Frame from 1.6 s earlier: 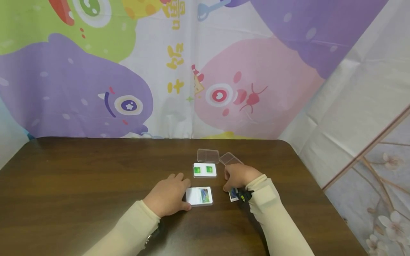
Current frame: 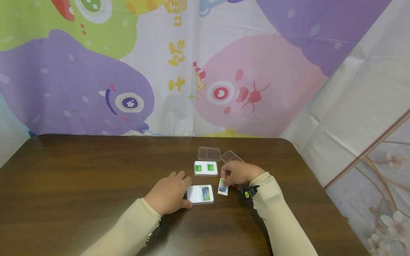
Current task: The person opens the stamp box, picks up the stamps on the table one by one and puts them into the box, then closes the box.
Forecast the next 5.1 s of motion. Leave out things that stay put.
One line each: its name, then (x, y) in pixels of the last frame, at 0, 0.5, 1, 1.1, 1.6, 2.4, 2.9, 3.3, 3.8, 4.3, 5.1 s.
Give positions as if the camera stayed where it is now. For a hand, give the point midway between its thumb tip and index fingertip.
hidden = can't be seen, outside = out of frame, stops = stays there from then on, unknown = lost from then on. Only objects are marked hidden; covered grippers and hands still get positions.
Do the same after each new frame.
blue landscape stamp: (223, 187) (222, 181) (194, 187) (193, 191) stops
right hand: (222, 180) (220, 174) (195, 181) (193, 184) (192, 186) (207, 191) (206, 191) (206, 191) (205, 188) (206, 189) (233, 163)

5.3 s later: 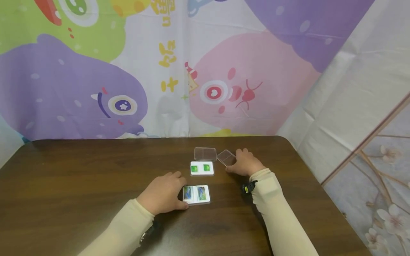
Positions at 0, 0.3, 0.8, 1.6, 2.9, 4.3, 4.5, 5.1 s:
clear plastic lid: (229, 160) (229, 160) (229, 161) (230, 161) (217, 155) (196, 193) stops
right hand: (229, 161) (229, 162) (230, 163) (231, 163) (218, 160) (201, 192) stops

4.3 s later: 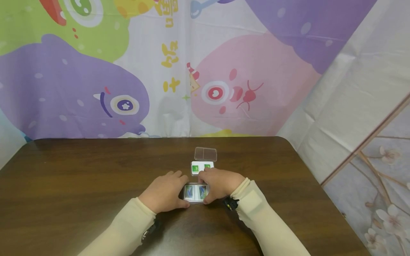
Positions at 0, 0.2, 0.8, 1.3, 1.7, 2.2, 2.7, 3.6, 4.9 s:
blue landscape stamp: (189, 193) (189, 193) (189, 193) (189, 193) (189, 193) (189, 193) (189, 193) (226, 177) hidden
white box base with blue stamps: (197, 194) (197, 194) (197, 194) (197, 194) (197, 194) (197, 194) (197, 194) (233, 179) hidden
clear plastic lid: (197, 192) (197, 192) (196, 192) (197, 193) (197, 193) (197, 193) (197, 193) (233, 179) hidden
right hand: (202, 191) (201, 191) (200, 190) (201, 191) (200, 192) (200, 193) (200, 192) (233, 178) (206, 168)

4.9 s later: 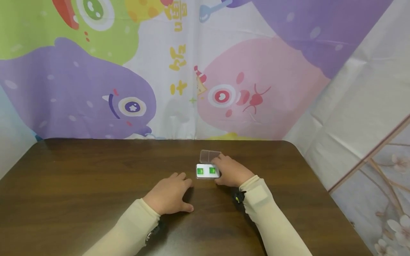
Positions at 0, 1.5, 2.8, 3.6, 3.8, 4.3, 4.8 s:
white box base with green stamps: (208, 171) (199, 189) (194, 192) (194, 195) stops
clear plastic lid: (211, 156) (211, 156) (211, 157) (211, 169) (209, 173) stops
left hand: (191, 195) (188, 187) (184, 192) stops
right hand: (211, 170) (204, 186) (211, 168) (213, 177) (212, 180) (210, 177) (210, 172)

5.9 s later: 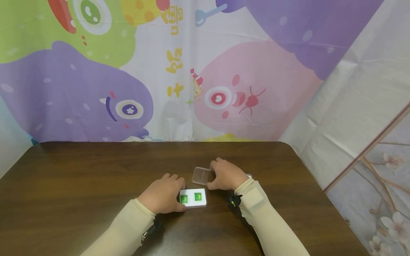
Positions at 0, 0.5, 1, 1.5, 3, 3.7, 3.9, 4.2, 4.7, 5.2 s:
blue landscape stamp: hidden hidden (233, 176) (233, 176) hidden hidden hidden (216, 188) (212, 191) (209, 192)
white box base with blue stamps: (243, 178) (243, 178) (243, 178) (243, 178) (232, 180) (224, 185) (222, 186) (216, 190) (212, 192) (210, 194)
white box base with green stamps: (193, 198) (193, 198) (193, 198) (193, 198) (193, 198) (193, 198) (193, 197) (191, 197) (187, 196) (185, 195)
clear plastic lid: (243, 178) (243, 178) (243, 178) (243, 178) (232, 179) (224, 184) (222, 186) (216, 189) (212, 192) (210, 193)
clear plastic lid: (204, 176) (194, 188) (193, 196) (193, 197) (193, 197) (193, 197) (193, 196) (191, 196) (187, 195) (185, 194)
right hand: (208, 176) (199, 186) (196, 194) (196, 195) (227, 178) (223, 180) (219, 182) (215, 187) (209, 190) (208, 191)

